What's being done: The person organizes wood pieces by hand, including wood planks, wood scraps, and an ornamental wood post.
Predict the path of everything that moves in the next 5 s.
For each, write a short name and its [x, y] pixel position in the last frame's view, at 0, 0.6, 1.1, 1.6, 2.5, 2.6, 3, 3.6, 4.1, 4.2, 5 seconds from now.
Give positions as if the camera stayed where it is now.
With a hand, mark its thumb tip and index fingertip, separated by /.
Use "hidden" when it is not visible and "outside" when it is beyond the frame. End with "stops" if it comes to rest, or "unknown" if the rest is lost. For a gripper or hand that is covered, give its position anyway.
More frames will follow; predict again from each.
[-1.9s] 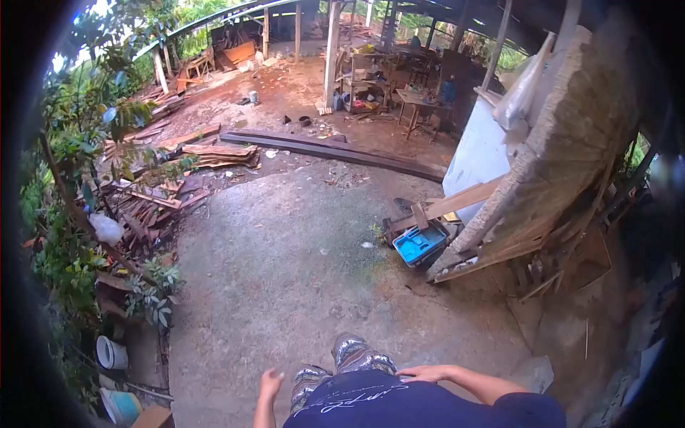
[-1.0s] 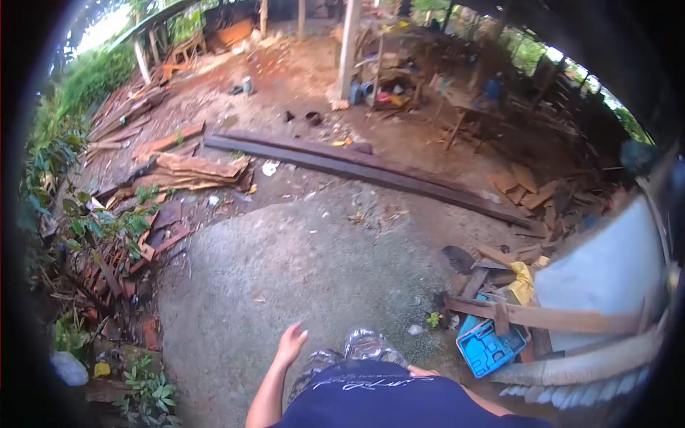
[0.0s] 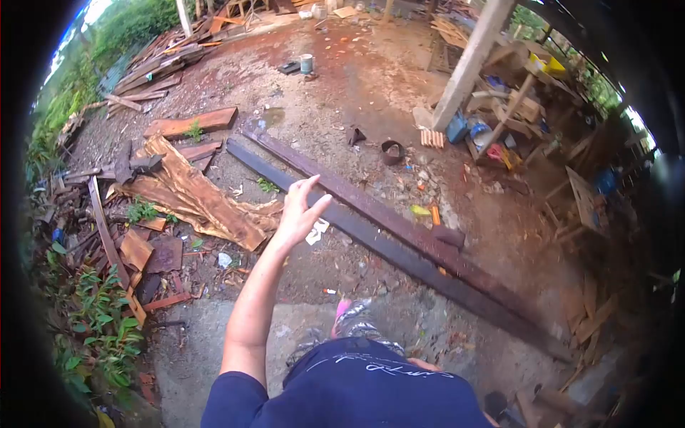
left hand: [326, 201]/[315, 179] [308, 130]/[308, 134] [346, 51]/[345, 53] [349, 37]/[346, 40] [362, 17]/[361, 19] [365, 16]/[363, 18] [394, 8]/[394, 9] [395, 10]/[394, 11] [417, 6]/[417, 6] [425, 7]/[425, 7] [448, 10]/[449, 11]
right hand: [410, 379]/[409, 365] [394, 148]/[394, 145] [377, 61]/[376, 63] [376, 35]/[378, 37] [392, 10]/[395, 11] [393, 9]/[396, 10] [407, 12]/[409, 13] [429, 7]/[433, 6] [440, 12]/[442, 12] [442, 8]/[442, 8] [446, 6]/[446, 7]

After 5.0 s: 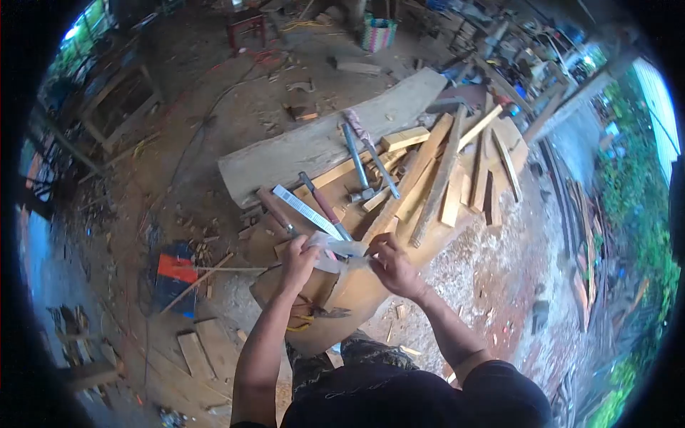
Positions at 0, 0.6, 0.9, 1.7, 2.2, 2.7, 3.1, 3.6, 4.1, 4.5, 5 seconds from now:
clear plastic bag with small items: [332, 251] [329, 278] [326, 265] [261, 286] [344, 263] [291, 269] [286, 273] [278, 273] [279, 286] [292, 295] [277, 316]
bunch of chisels and a flat metal ruler: [305, 212] [305, 212] [305, 212] [305, 212] [305, 212] [305, 212] [305, 212] [305, 212] [305, 212] [305, 212] [309, 198]
left hand: [317, 246]/[314, 243] [278, 246]/[275, 242] [269, 300]/[258, 270] [243, 303]/[241, 288] [323, 287]/[336, 289] [297, 267]/[302, 264] [284, 268]/[291, 268] [275, 278]/[270, 270] [272, 283]/[267, 271] [282, 290]/[285, 286] [253, 308]/[259, 311]
right hand: [374, 260]/[369, 255] [359, 291]/[362, 282] [327, 272]/[315, 260] [277, 285]/[278, 282] [298, 317]/[285, 311] [311, 279]/[308, 276] [292, 283]/[295, 275] [284, 288]/[284, 274] [289, 291]/[282, 278] [289, 284]/[287, 273] [314, 216]/[321, 196]

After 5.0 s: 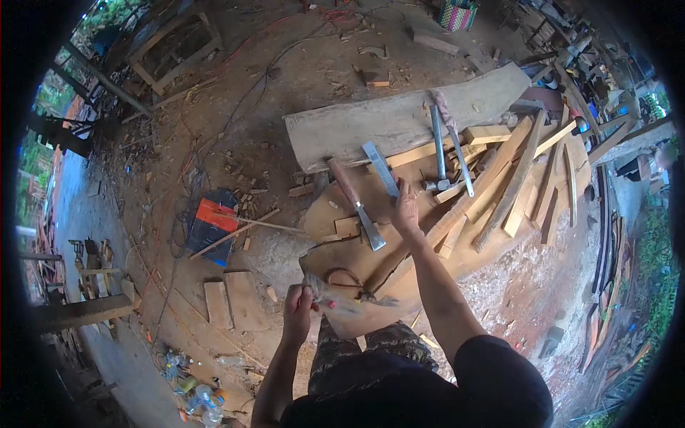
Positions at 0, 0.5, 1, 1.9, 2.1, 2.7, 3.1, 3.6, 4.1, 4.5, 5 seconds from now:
clear plastic bag with small items: [327, 299] [334, 298] [346, 293] [346, 297] [347, 296] [310, 331] [216, 313] [138, 220] [98, 183] [74, 185] [68, 185]
bunch of chisels and a flat metal ruler: [382, 177] [355, 174] [452, 116] [450, 145] [450, 145] [450, 145] [450, 145] hidden hidden hidden hidden
left hand: [307, 290]/[312, 293] [305, 290]/[311, 295] [317, 286]/[322, 291] [314, 293]/[320, 296] [315, 292]/[321, 295] [291, 315]/[298, 317] [205, 302]/[213, 304] [133, 219]/[140, 218] [96, 188]/[98, 185] [68, 192]/[74, 192] [68, 188]/[71, 187]
right hand: [385, 198]/[397, 178] [355, 191]/[369, 175] [447, 132]/[462, 129] [490, 190]/[489, 180] [444, 215]/[444, 203] [425, 205]/[432, 193] [272, 232]/[274, 228] [137, 219]/[135, 218] [97, 182]/[99, 180] [75, 172]/[79, 183] [69, 179]/[70, 183]

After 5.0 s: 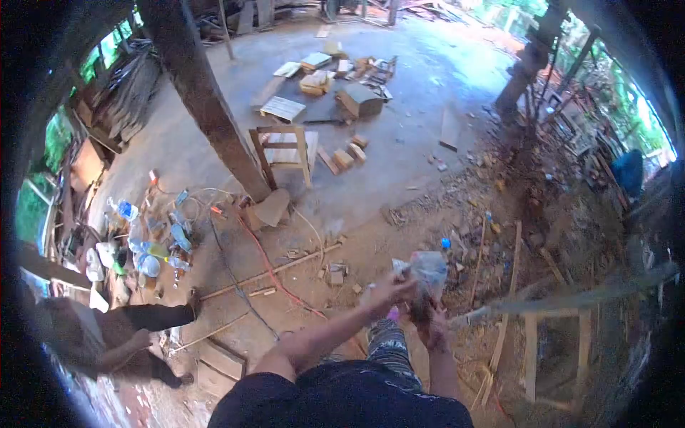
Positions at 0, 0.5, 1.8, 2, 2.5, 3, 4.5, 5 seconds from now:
clear plastic bag with small items: [423, 278] [473, 165] [502, 83] [508, 86] [519, 83] [535, 105] [570, 103] [582, 115]
left hand: [411, 280]/[413, 281] [412, 155]/[408, 144] [417, 72]/[408, 74] [423, 70]/[419, 73] [447, 67]/[445, 69] [480, 74]/[480, 74] [571, 100]/[569, 104] [585, 114]/[584, 116]
right hand: [430, 303]/[423, 290] [480, 176]/[473, 172] [506, 80]/[502, 81] [510, 81]/[506, 82] [524, 79]/[520, 79] [537, 103]/[535, 102] [575, 103]/[575, 103] [588, 113]/[588, 115]

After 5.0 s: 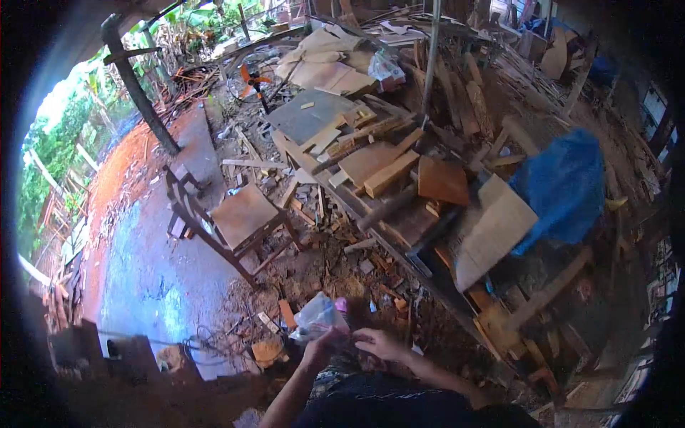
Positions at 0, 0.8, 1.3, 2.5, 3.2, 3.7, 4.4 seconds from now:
clear plastic bag with small items: [319, 319] [311, 133] [349, 116] [358, 123] stops
left hand: [331, 330]/[341, 333] [313, 140]/[313, 137] [345, 120]/[344, 111] [346, 118]/[344, 109] [319, 143]/[318, 134] [314, 166]/[315, 172] [321, 152]/[326, 146]
right hand: [356, 346]/[353, 336] [377, 228]/[377, 228] [385, 211]/[388, 214] [426, 187]/[428, 193] [418, 180]/[421, 183] [397, 208]/[408, 213] [377, 229]/[391, 232]

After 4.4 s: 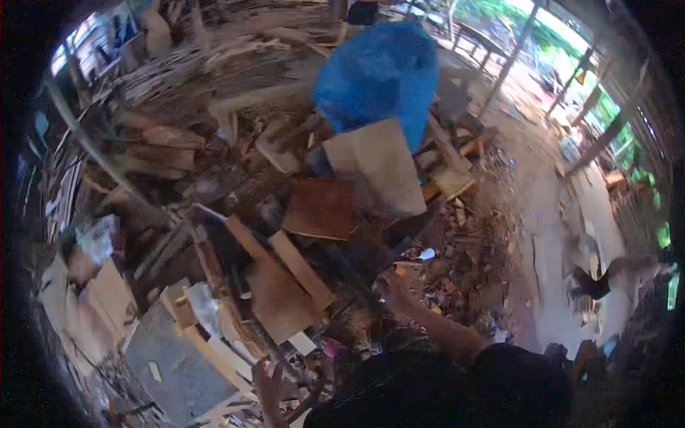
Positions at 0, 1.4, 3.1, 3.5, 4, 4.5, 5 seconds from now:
left hand: [280, 369]/[264, 362] [516, 189]/[501, 175] [544, 183]/[534, 175] [532, 163]/[522, 160] [542, 142]/[536, 139] [549, 132]/[543, 132] [549, 106]/[544, 106]
right hand: [375, 291]/[380, 276] [539, 233]/[548, 231] [593, 228]/[592, 234] [566, 201]/[565, 203] [549, 176]/[547, 178] [557, 159]/[556, 161] [562, 136]/[561, 139]

